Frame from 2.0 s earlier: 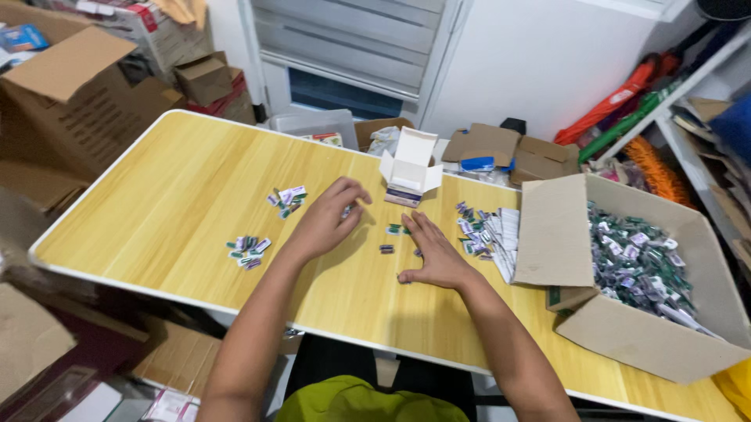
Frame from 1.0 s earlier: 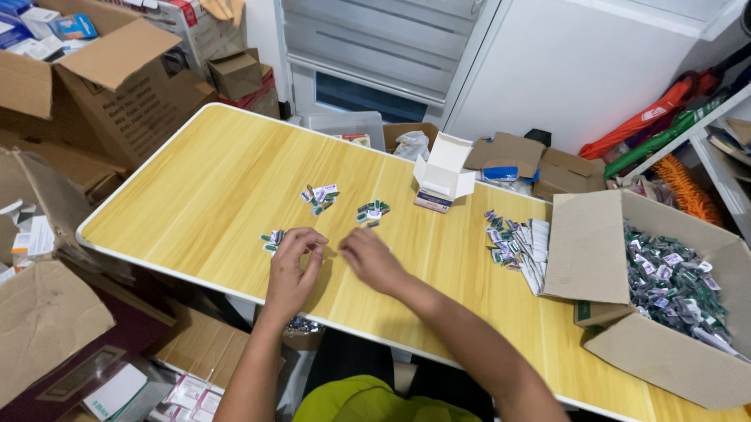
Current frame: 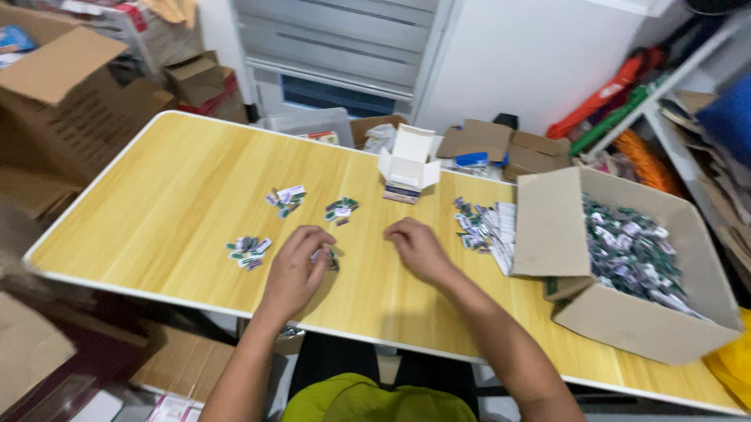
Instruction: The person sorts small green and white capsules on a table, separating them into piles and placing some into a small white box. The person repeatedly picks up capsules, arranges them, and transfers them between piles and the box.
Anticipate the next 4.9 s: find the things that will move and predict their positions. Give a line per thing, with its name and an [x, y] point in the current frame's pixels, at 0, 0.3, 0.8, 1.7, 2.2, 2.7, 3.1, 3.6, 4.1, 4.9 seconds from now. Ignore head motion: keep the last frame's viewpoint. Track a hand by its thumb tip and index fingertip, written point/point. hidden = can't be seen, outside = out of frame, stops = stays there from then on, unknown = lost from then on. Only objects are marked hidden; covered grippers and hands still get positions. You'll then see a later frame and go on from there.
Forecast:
left hand: [326, 251]/[330, 242] [413, 237]/[420, 231] [419, 243]/[427, 227] [405, 238]/[406, 232] [406, 239]/[406, 230] [410, 240]/[410, 232] [405, 238]/[409, 231] [405, 238]/[408, 230] [397, 241]/[410, 232] [412, 241]/[416, 232]
right hand: [394, 235]/[390, 233] [473, 203]/[465, 191] [453, 228]/[444, 223] [447, 241]/[441, 235] [450, 232]/[445, 222] [453, 251]/[449, 240] [449, 283]/[448, 273] [434, 243]/[428, 239] [449, 234]/[440, 231] [465, 237]/[461, 230]

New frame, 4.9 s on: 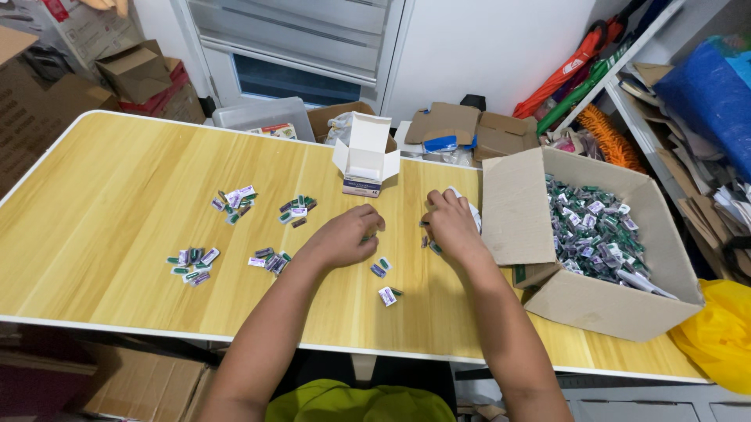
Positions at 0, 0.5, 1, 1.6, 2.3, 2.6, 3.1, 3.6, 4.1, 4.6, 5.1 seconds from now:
left hand: [373, 241]/[378, 230] [364, 224]/[371, 213] [364, 224]/[371, 214] [364, 224]/[370, 215] [364, 223]/[370, 215] [363, 222]/[369, 212] stops
right hand: [430, 231]/[426, 224] [425, 236]/[418, 226] [433, 248]/[423, 241] [426, 278]/[426, 273] [397, 258]/[392, 257] [382, 260]/[376, 259] [400, 232]/[388, 227] [409, 254]/[402, 239] [414, 272]/[412, 259] [414, 268]/[409, 254] [381, 269]/[380, 260]

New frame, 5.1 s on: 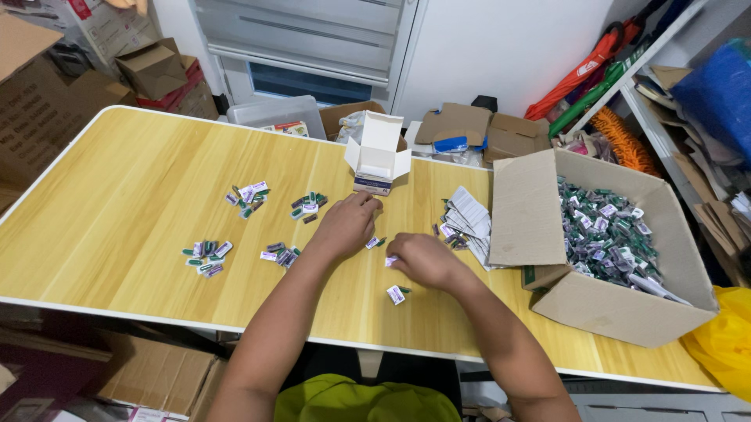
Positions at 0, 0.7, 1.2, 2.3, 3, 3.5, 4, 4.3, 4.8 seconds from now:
pile of green and white capsules: hidden hidden [405, 261] hidden hidden [358, 231] stops
left hand: [369, 216]/[377, 206] [368, 216]/[374, 214] [409, 282]/[408, 227] [382, 222]/[373, 218] [382, 212]/[378, 217] [341, 179]/[341, 182] [245, 259]/[243, 256] [216, 261]/[214, 255] [165, 266]/[170, 259]
right hand: [390, 265]/[389, 257] [394, 251]/[371, 236] [434, 215]/[422, 211] [450, 211]/[441, 207] [438, 216]/[431, 211] [410, 229]/[404, 228] [376, 227]/[372, 227] [322, 225]/[317, 225] [248, 243]/[231, 245]

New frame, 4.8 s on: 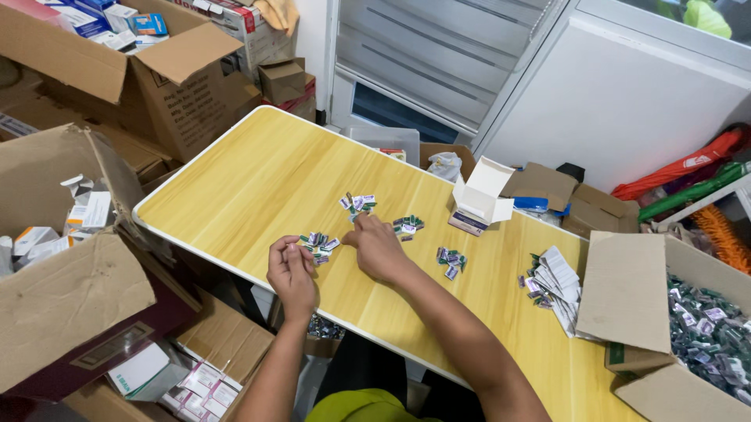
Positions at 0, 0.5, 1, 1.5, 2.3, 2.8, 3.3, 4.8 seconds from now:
small white box: [476, 204] [476, 204] [476, 204] [476, 204] [476, 204] [476, 204] [476, 204] [483, 227]
pile of green and white capsules: [317, 246] [317, 246] [334, 243] hidden hidden hidden hidden hidden
pile of green and white capsules: [407, 226] [407, 226] [407, 226] [382, 230] hidden hidden hidden hidden
left hand: [295, 246]/[298, 240] [326, 254]/[301, 229] [358, 252]/[339, 197] [379, 224]/[381, 214] [371, 221]/[372, 212] [409, 254]/[390, 225] [443, 285]/[429, 237] [471, 236]/[470, 229]
right hand: [361, 244]/[345, 243] [432, 277]/[422, 261] [424, 291]/[455, 236] [391, 238]/[390, 218] [371, 260]/[371, 238] [416, 225]/[421, 222] [478, 206]/[480, 194] [491, 218]/[493, 212]

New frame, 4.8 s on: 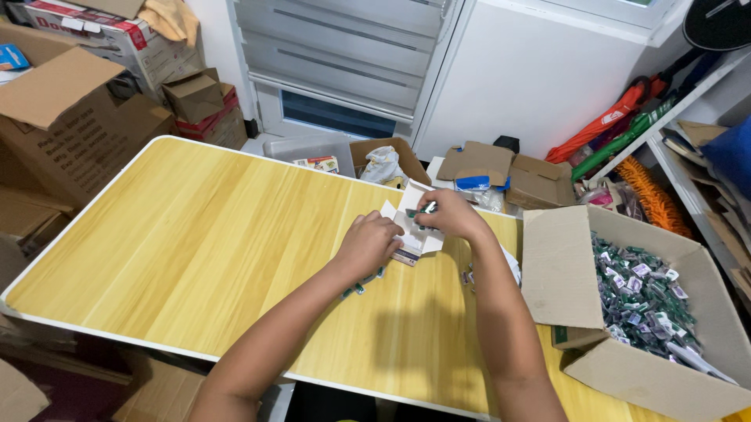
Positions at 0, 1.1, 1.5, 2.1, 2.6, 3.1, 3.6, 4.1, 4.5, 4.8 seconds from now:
left hand: [399, 245]/[398, 238] [338, 221]/[337, 210] [304, 226]/[303, 222] [318, 237]/[317, 237] [358, 299]/[337, 262] [405, 294]/[399, 257] [400, 283]/[389, 275] [366, 234]/[363, 258] [365, 247]/[356, 264] [356, 303]/[350, 300]
right hand: [418, 221]/[420, 214] [403, 211]/[401, 211] [312, 300]/[325, 255] [336, 280]/[342, 276] [400, 204]/[406, 205] [400, 205]/[401, 206] [421, 264]/[421, 254] [399, 273]/[400, 268] [378, 299]/[376, 292] [405, 262]/[402, 257]

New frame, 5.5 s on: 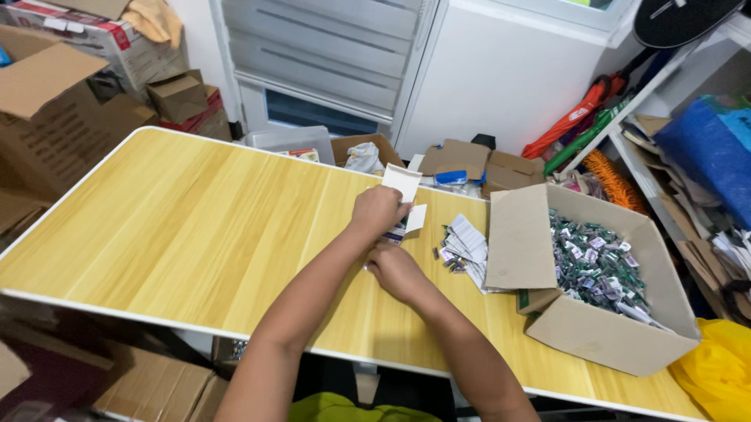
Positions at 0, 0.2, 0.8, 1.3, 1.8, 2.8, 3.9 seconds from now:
small white box: [398, 213] [398, 212] [376, 210] [269, 204] [255, 205] stops
left hand: [411, 204]/[396, 204] [410, 182]/[400, 198] [367, 233]/[368, 217] [266, 220]/[265, 217] [400, 256]/[401, 227] [451, 242]/[451, 220] [458, 216]/[465, 216]
right hand: [369, 269]/[366, 262] [393, 242]/[390, 239] [462, 211]/[464, 205] [472, 225]/[472, 218] [459, 259]/[453, 221] [507, 224]/[502, 216] [458, 243]/[464, 225]

